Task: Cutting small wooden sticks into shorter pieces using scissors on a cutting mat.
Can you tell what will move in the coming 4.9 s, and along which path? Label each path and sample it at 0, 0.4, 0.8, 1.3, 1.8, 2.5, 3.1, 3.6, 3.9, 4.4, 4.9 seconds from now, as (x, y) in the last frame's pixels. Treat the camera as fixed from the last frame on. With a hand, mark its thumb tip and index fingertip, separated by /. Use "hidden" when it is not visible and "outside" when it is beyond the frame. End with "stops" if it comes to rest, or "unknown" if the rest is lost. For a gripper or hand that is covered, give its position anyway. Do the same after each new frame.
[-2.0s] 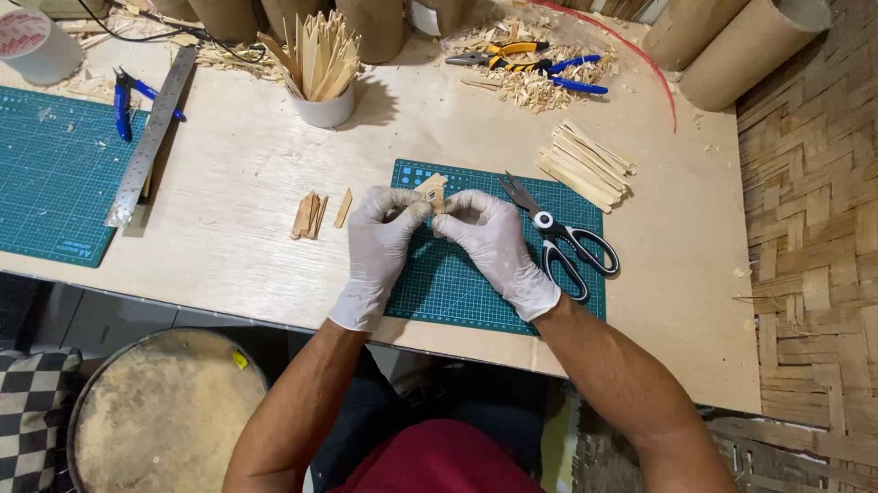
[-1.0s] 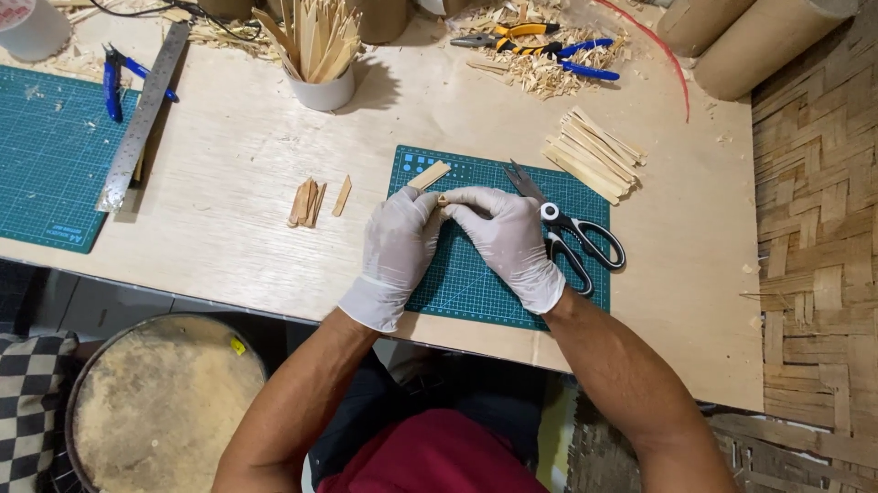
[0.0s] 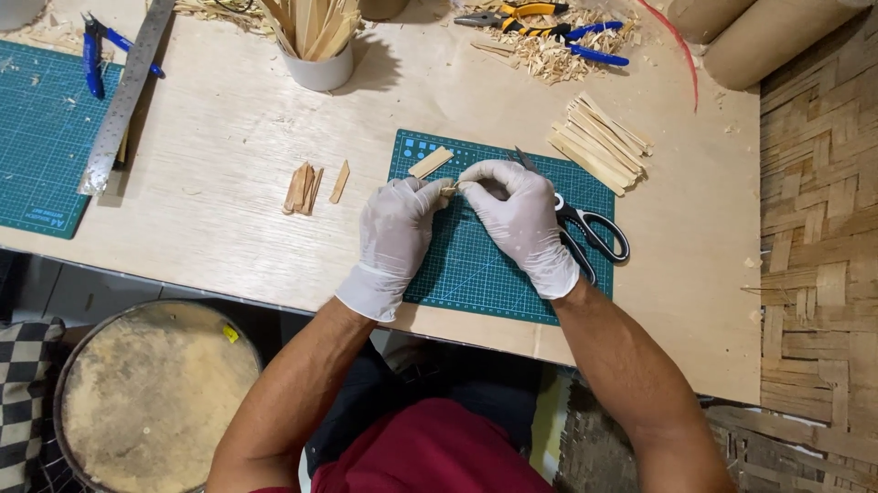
short wooden stick piece: (447, 190) (447, 191) (444, 194) (445, 195) (450, 192) (442, 157) stops
left hand: (443, 193)/(450, 186) (444, 192)/(451, 179) (444, 199)/(445, 191) (445, 198)/(445, 195) (452, 199)/(450, 193) (426, 161)/(433, 158) (474, 129)/(487, 65) (459, 121)/(469, 86) (384, 74)/(381, 49) (476, 136)/(479, 112) (433, 170)/(434, 158)
right hand: (463, 180)/(460, 170) (456, 183)/(443, 175) (447, 199)/(445, 178) (448, 200)/(443, 182) (451, 189)/(452, 177) (662, 129)/(665, 105) (610, 160)/(617, 143) (620, 158)/(623, 146) (611, 159)/(618, 146) (604, 146)/(609, 138) (512, 158)/(520, 134)

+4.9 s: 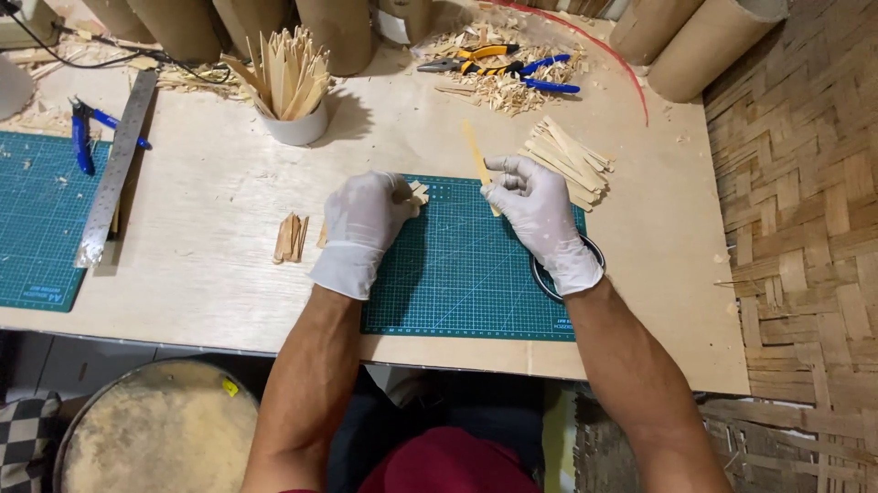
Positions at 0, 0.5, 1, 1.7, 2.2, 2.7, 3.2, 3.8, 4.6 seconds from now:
short wooden stick piece: (416, 196) (421, 196) (461, 201) (450, 221) (444, 232) (428, 219) (438, 224) (435, 216) (435, 227)
flat wooden craft stick: (480, 167) (476, 171) (475, 173) (454, 200) (445, 218) (414, 200) (435, 201) (427, 193) (427, 199)
left hand: (411, 207)/(411, 196) (410, 205)/(408, 195) (466, 217)/(461, 204) (447, 220)/(446, 207) (445, 234)/(440, 218) (437, 224)/(423, 220) (436, 223)/(435, 216) (434, 212)/(433, 210) (427, 215)/(424, 207)
right hand: (482, 190)/(487, 167) (474, 197)/(479, 184) (473, 196)/(473, 191) (454, 219)/(448, 209) (447, 231)/(441, 226) (431, 247)/(431, 225) (425, 240)/(429, 226) (428, 233)/(435, 218) (440, 227)/(435, 218)

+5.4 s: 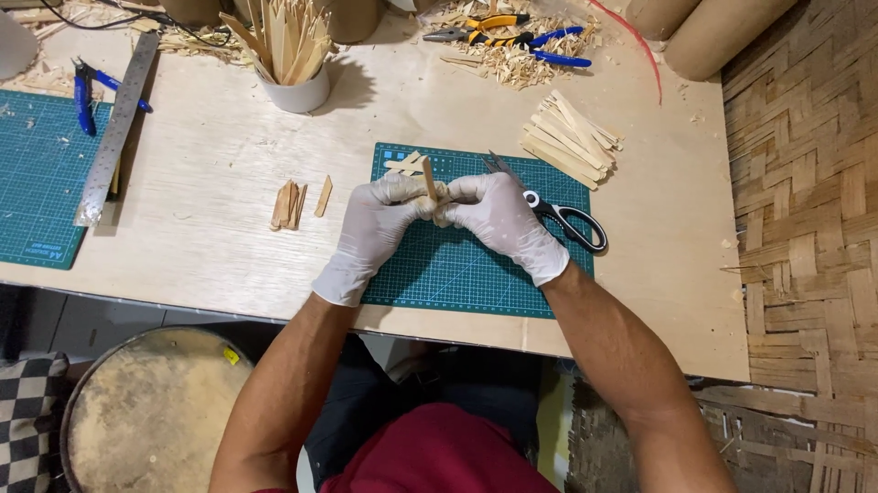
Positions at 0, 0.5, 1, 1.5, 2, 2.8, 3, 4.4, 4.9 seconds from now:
short wooden stick piece: (435, 203) hidden hidden hidden hidden (434, 194) (420, 193) (430, 183) (432, 181)
flat wooden craft stick: (431, 186) (442, 191) (441, 195) (443, 195) (441, 197) (425, 181) (408, 177) (394, 161) (417, 162)
left hand: (444, 204)/(434, 185) (452, 206)/(442, 188) (453, 212)/(441, 192) (457, 210)/(448, 191) (448, 206)/(442, 193) (445, 200)/(435, 186) (435, 196)/(426, 182) (414, 164)/(408, 152) (448, 183)/(432, 162)
right hand: (433, 214)/(430, 201) (427, 217)/(428, 199) (431, 218)/(431, 205) (429, 216)/(432, 207) (429, 219)/(433, 209) (428, 209)/(429, 196) (427, 205)/(425, 194) (446, 181)/(442, 170) (430, 187)/(436, 183)

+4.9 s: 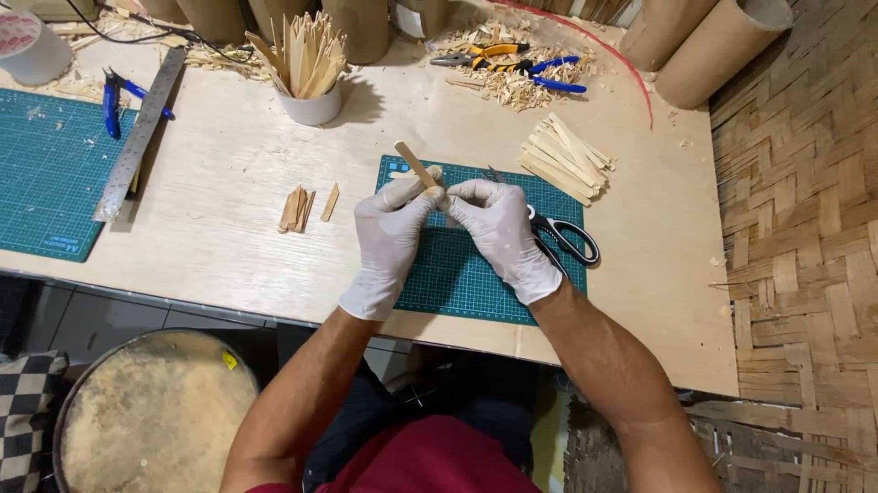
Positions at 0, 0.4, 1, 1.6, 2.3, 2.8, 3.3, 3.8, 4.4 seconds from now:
black and white scissors: (539, 225) (539, 225) (534, 226) (545, 229) (492, 285) (494, 280) (485, 276) (479, 274) (474, 262)
short wooden stick piece: (435, 189) (433, 184) (436, 229) (426, 227) (437, 241) (442, 244) (445, 245) stops
flat wooden craft stick: (421, 171) (419, 161) (448, 207) (439, 210) (452, 223) (458, 227) (462, 230) stops
left hand: (450, 191)/(435, 172) (443, 182)/(444, 168) (442, 233)/(450, 230) (430, 226)/(443, 230) (435, 239)/(447, 248) (439, 241)/(451, 255) (446, 245)/(454, 261) (449, 245)/(457, 259) (456, 244)/(462, 254)
right hand: (433, 195)/(439, 192) (436, 196)/(438, 194) (533, 264)/(560, 234) (543, 276)/(539, 270) (488, 314)/(499, 318) (497, 312)/(500, 311) (488, 312)/(491, 312) (480, 310)/(487, 319) (475, 293)/(489, 317)

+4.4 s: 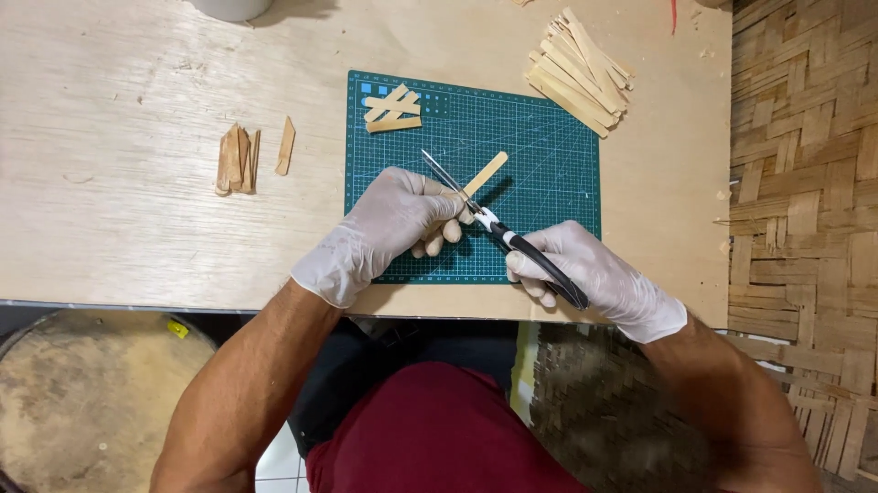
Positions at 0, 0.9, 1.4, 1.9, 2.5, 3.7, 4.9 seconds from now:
black and white scissors: (501, 230) (554, 180) (577, 185) stops
short wooden stick piece: (458, 200) (452, 181) (414, 144) (424, 143) (445, 158) (440, 154) (444, 170)
flat wooden craft stick: (477, 181) (454, 184) (415, 146) (426, 145) (446, 160) (442, 156) (445, 172)
left hand: (468, 201)/(472, 210) (447, 179)/(460, 188) (410, 143)/(400, 124) (431, 151)/(414, 137) (446, 173)/(438, 156) (448, 161)/(436, 154) (444, 169)/(442, 161)
right hand: (496, 263)/(513, 289) (539, 232)/(569, 210) (443, 157)/(443, 137) (440, 151)/(440, 145) (464, 138)/(454, 135) (449, 141)/(435, 139) (452, 174)/(446, 156)

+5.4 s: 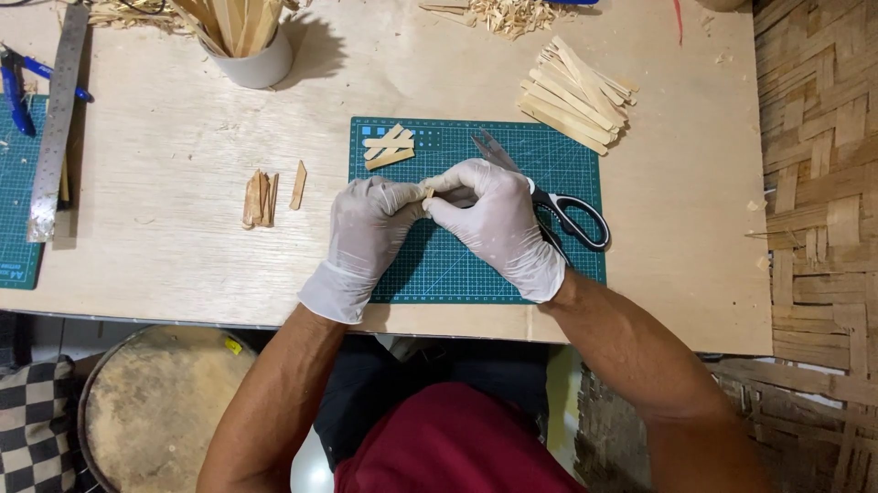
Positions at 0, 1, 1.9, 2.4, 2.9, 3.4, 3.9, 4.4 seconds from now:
short wooden stick piece: (428, 193) (422, 187) (402, 178) (401, 181) (441, 157) (434, 167) (392, 150) (405, 162)
flat wooden craft stick: (429, 194) (423, 188) (404, 181) (403, 182) (443, 159) (436, 168) (407, 177) (415, 189)
left hand: (431, 202)/(423, 195) (438, 199)/(425, 188) (424, 185)/(420, 171) (425, 186)/(413, 172) (356, 203)/(272, 102) (442, 181)/(431, 144) (397, 152)/(409, 142) (413, 169)/(423, 156)
right hand: (430, 200)/(427, 183) (441, 195)/(427, 160) (439, 192)/(429, 179) (413, 204)/(422, 172) (440, 180)/(448, 158) (428, 191)/(436, 167) (418, 206)/(421, 174) (419, 204)/(415, 202)

